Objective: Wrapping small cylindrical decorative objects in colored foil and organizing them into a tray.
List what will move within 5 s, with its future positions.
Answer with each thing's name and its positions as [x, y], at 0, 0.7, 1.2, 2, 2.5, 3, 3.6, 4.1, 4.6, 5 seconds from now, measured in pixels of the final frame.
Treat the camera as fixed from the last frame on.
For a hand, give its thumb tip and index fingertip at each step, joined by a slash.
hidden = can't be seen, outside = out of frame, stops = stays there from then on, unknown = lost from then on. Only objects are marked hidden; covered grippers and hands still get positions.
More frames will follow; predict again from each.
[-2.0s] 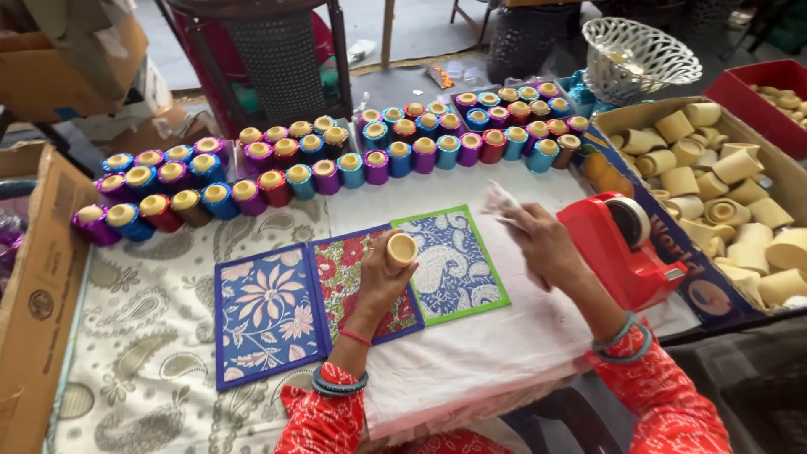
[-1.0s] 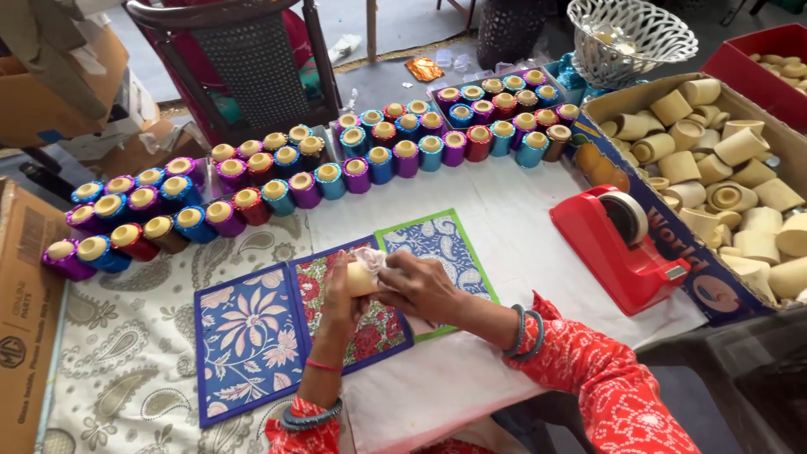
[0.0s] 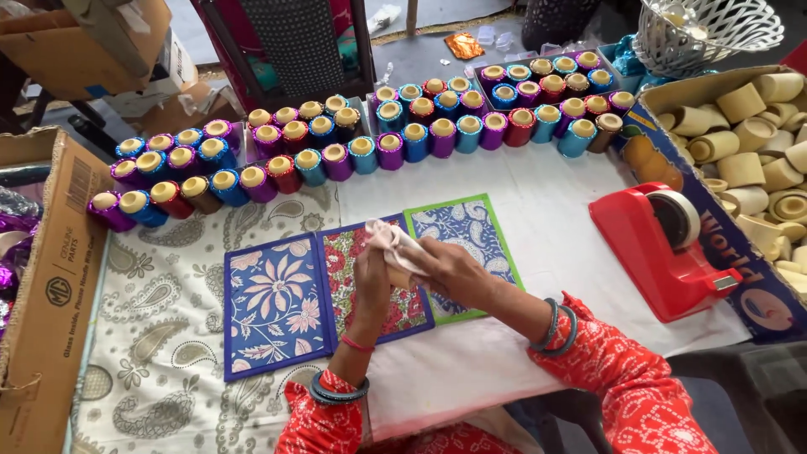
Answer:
small cream wooden cylinder: [397, 271] [385, 249] [408, 242] [384, 252] [418, 264] [417, 250] [390, 236] [404, 243] [389, 248] [415, 259]
pale pink wiping cloth: [396, 246] [415, 248] [449, 261] [424, 230] [425, 240] [429, 231] [429, 235] [447, 254] [436, 221] [420, 235]
left hand: [376, 241]/[394, 245] [358, 232]/[381, 235] [412, 251]/[396, 229] [358, 231]/[390, 247] [401, 247]/[409, 245] [405, 243]/[417, 233] [394, 246]/[389, 220] [412, 253]/[400, 228] [364, 227]/[391, 245] [398, 240]/[412, 240]
right hand: [416, 276]/[396, 250] [410, 269]/[415, 245] [423, 253]/[418, 245] [428, 248]/[419, 226] [429, 264]/[422, 243] [436, 253]/[429, 232] [435, 247]/[434, 224] [433, 244]/[428, 243] [428, 252]/[431, 219] [431, 264]/[419, 236]

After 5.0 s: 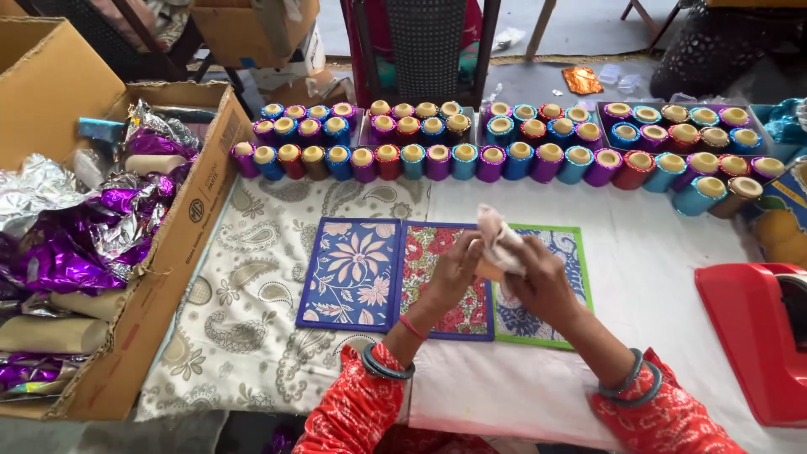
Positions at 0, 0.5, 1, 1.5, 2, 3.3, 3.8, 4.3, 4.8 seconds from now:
small cream wooden cylinder: [489, 265] [493, 266] [488, 258] [496, 253] [472, 251] [475, 246] [485, 253] [466, 247] hidden
pale pink wiping cloth: [501, 242] [509, 243] [511, 236] [521, 258] [499, 256] [506, 233] [512, 248] [497, 254] [476, 253]
left hand: [478, 242]/[489, 246] [510, 283]/[494, 247] [470, 240]/[496, 237] [480, 249]/[493, 233] [455, 233]/[481, 243] [474, 246]/[491, 250] [486, 255]/[489, 240] [453, 233]/[467, 234] [465, 244]/[477, 255]
right hand: [505, 272]/[499, 242] [513, 269]/[508, 241] [499, 260]/[512, 233] [508, 260]/[517, 251] [499, 270]/[508, 252] [508, 257]/[517, 227] [492, 263]/[511, 244] [488, 272]/[500, 246] [491, 285]/[484, 245]

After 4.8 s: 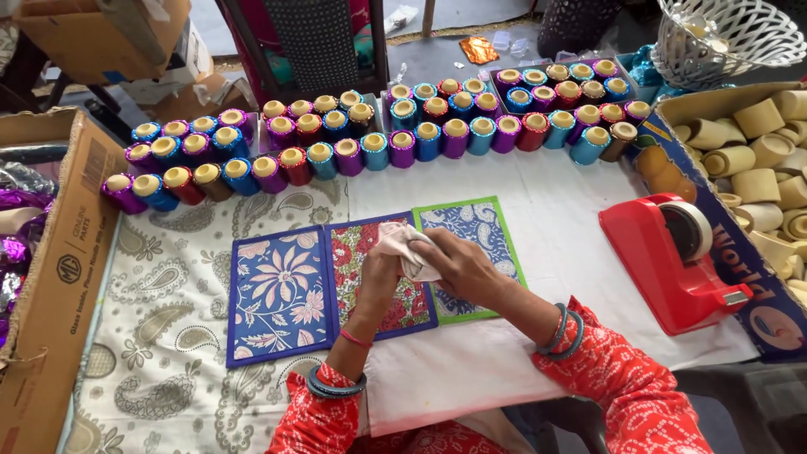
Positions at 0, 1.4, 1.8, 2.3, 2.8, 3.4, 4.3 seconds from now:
small cream wooden cylinder: hidden [404, 230] [404, 242] [421, 244] [424, 238] [413, 231] [378, 242]
pale pink wiping cloth: [405, 248] [429, 221] [424, 239] [448, 254] [446, 245] [446, 243] [509, 175]
left hand: [395, 240]/[410, 249] [380, 227]/[401, 209] [395, 236]/[420, 236] [399, 240]/[422, 239] [422, 245]/[417, 217] [412, 240]/[407, 213] [388, 265]/[357, 201]
right hand: [425, 277]/[411, 240] [435, 242]/[440, 213] [417, 269]/[425, 222] [440, 232]/[430, 227] [442, 238]/[440, 219] [451, 235]/[441, 226] [518, 183]/[519, 170]

